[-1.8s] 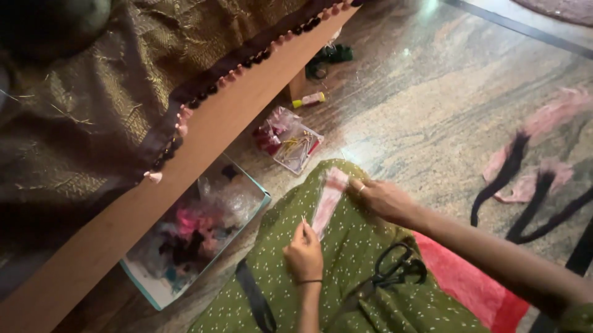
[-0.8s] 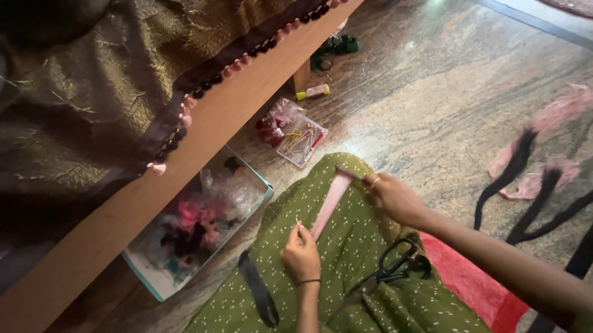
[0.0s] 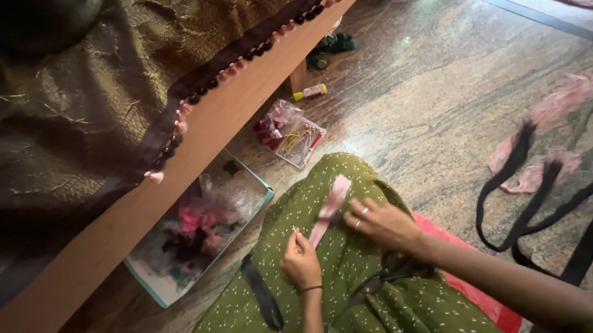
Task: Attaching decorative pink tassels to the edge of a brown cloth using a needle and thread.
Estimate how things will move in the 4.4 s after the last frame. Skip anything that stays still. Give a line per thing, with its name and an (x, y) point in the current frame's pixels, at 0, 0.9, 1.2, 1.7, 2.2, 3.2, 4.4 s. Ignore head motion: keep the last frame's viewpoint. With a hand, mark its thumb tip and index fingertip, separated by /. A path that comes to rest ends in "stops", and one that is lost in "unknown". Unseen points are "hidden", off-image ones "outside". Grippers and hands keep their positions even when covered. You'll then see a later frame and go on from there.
pink thread tassel bundle: (330, 209) (334, 213) (330, 218) (328, 221) (267, 230) (186, 254) (125, 202)
black comb: (334, 220) (323, 238) (363, 177) (357, 209) (353, 277) hidden hidden
left hand: (299, 234)/(297, 229) (298, 238)/(296, 234) (294, 242)/(293, 237) (294, 242)/(297, 237) (246, 223)/(247, 216) (152, 242)/(166, 239) (147, 226)/(156, 198)
right hand: (370, 228)/(345, 211) (361, 244)/(340, 230) (379, 209)/(373, 184) (374, 216)/(369, 214) (248, 214)/(243, 214) (173, 230)/(171, 217) (9, 107)/(6, 116)

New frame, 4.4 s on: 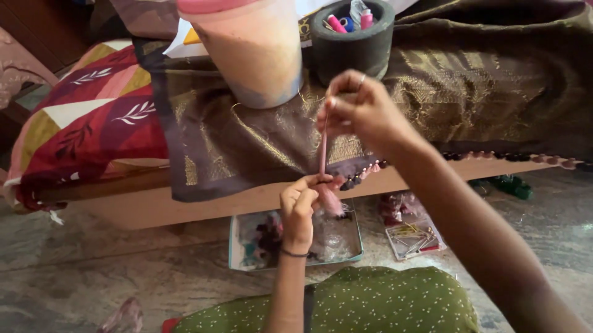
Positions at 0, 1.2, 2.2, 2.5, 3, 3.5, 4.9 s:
pink thread tassel bundle: (324, 171) (324, 229) (332, 217) (317, 209) (323, 222) (319, 214) (327, 220)
black comb: hidden hidden hidden hidden (334, 215) (345, 216) (353, 308)
left hand: (314, 190)/(330, 179) (319, 199)/(307, 202) (314, 195)/(324, 202) (313, 194)/(322, 201) (313, 193)/(322, 200) (311, 191)/(319, 197) (316, 213)/(319, 201)
right hand: (333, 98)/(327, 100) (329, 281)/(329, 285) (355, 272)/(345, 247) outside/(368, 332) (357, 213)/(343, 199) (360, 228)/(353, 213) (321, 203)/(317, 210)

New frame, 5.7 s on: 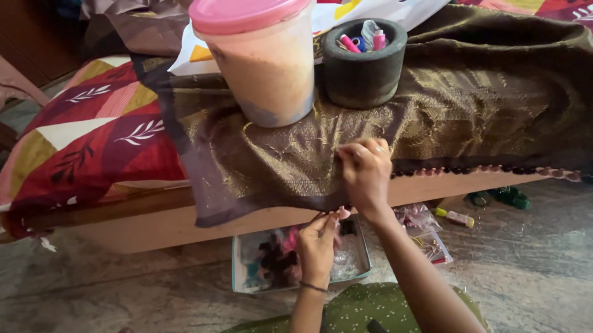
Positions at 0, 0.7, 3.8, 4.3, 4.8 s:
thin gold thread: (337, 153) (339, 178) hidden hidden hidden
right hand: (343, 152)/(345, 148) (339, 166)/(338, 162) outside outside unknown

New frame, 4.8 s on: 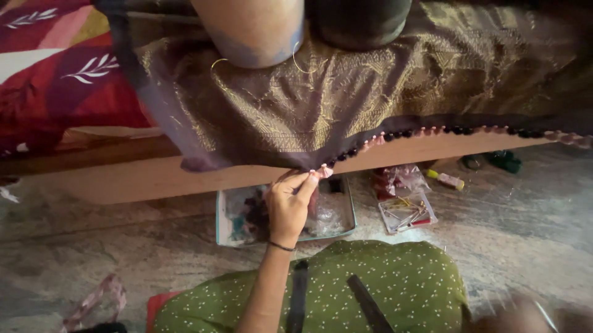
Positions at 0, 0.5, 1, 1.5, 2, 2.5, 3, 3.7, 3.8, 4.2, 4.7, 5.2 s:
pink thread tassel bundle: (313, 194) (316, 205) (316, 190) (309, 189) (313, 191) (311, 193) (311, 186) (308, 193) (309, 191) (315, 190) (318, 199) (319, 207)
left hand: (315, 174)/(318, 168) (316, 184)/(326, 191) (318, 184)/(317, 180) (311, 184)/(316, 180) (316, 184)/(315, 182) (312, 185)/(317, 182) (313, 183)/(315, 183) (308, 187)/(313, 186) (308, 184)/(308, 183) (312, 183)/(311, 185) (315, 186)/(314, 190) (318, 190)/(317, 175)

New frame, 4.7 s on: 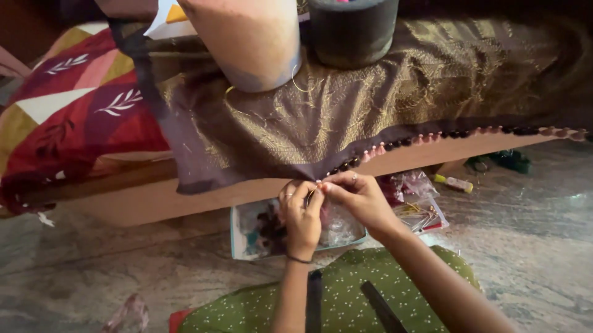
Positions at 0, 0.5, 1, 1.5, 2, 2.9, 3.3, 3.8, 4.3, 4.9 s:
left hand: (321, 188)/(320, 193) (323, 192)/(321, 178) (319, 188)/(321, 184) (317, 186)/(314, 184) (303, 181)/(300, 185) (316, 182)/(311, 178) (308, 182)/(309, 181) (306, 186)/(304, 189) (303, 187)/(303, 191) (324, 183)/(326, 181)
right hand: (329, 182)/(325, 182) (328, 179)/(326, 181) (328, 192)/(329, 192) (326, 191)/(321, 182) (332, 190)/(331, 189) (327, 178)/(323, 173) (332, 188)/(327, 184) (331, 192)/(332, 189) (333, 191)/(332, 185) (339, 179)/(336, 176)

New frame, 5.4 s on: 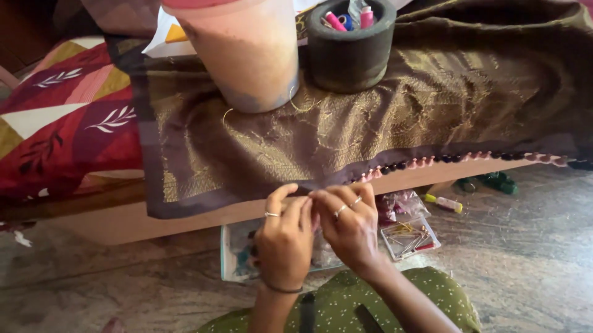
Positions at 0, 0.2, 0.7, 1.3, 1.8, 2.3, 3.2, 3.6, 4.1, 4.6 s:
pink thread tassel bundle: (327, 225) (327, 225) (327, 225) (331, 223) (332, 200) (330, 198) (319, 208) (326, 219) (326, 219) (344, 223)
black-handled scissors: hidden hidden hidden hidden hidden hidden (388, 272) (374, 260) (380, 259) (421, 233)
thin gold thread: (324, 199) (322, 198) (316, 196) hidden hidden hidden (306, 194) (309, 196) hidden hidden
left hand: (308, 201)/(305, 197) (310, 203)/(309, 200) (300, 198)/(297, 199) (301, 189)/(314, 193) (339, 197)/(313, 200) (307, 194)/(305, 200) (298, 199)/(303, 203) (301, 202)/(304, 210) (305, 199)/(304, 198) (317, 201)/(326, 205)
right hand: (318, 200)/(315, 191) (323, 200)/(323, 194) (336, 199)/(335, 198) (362, 193)/(365, 193) (429, 329)/(425, 331) unknown

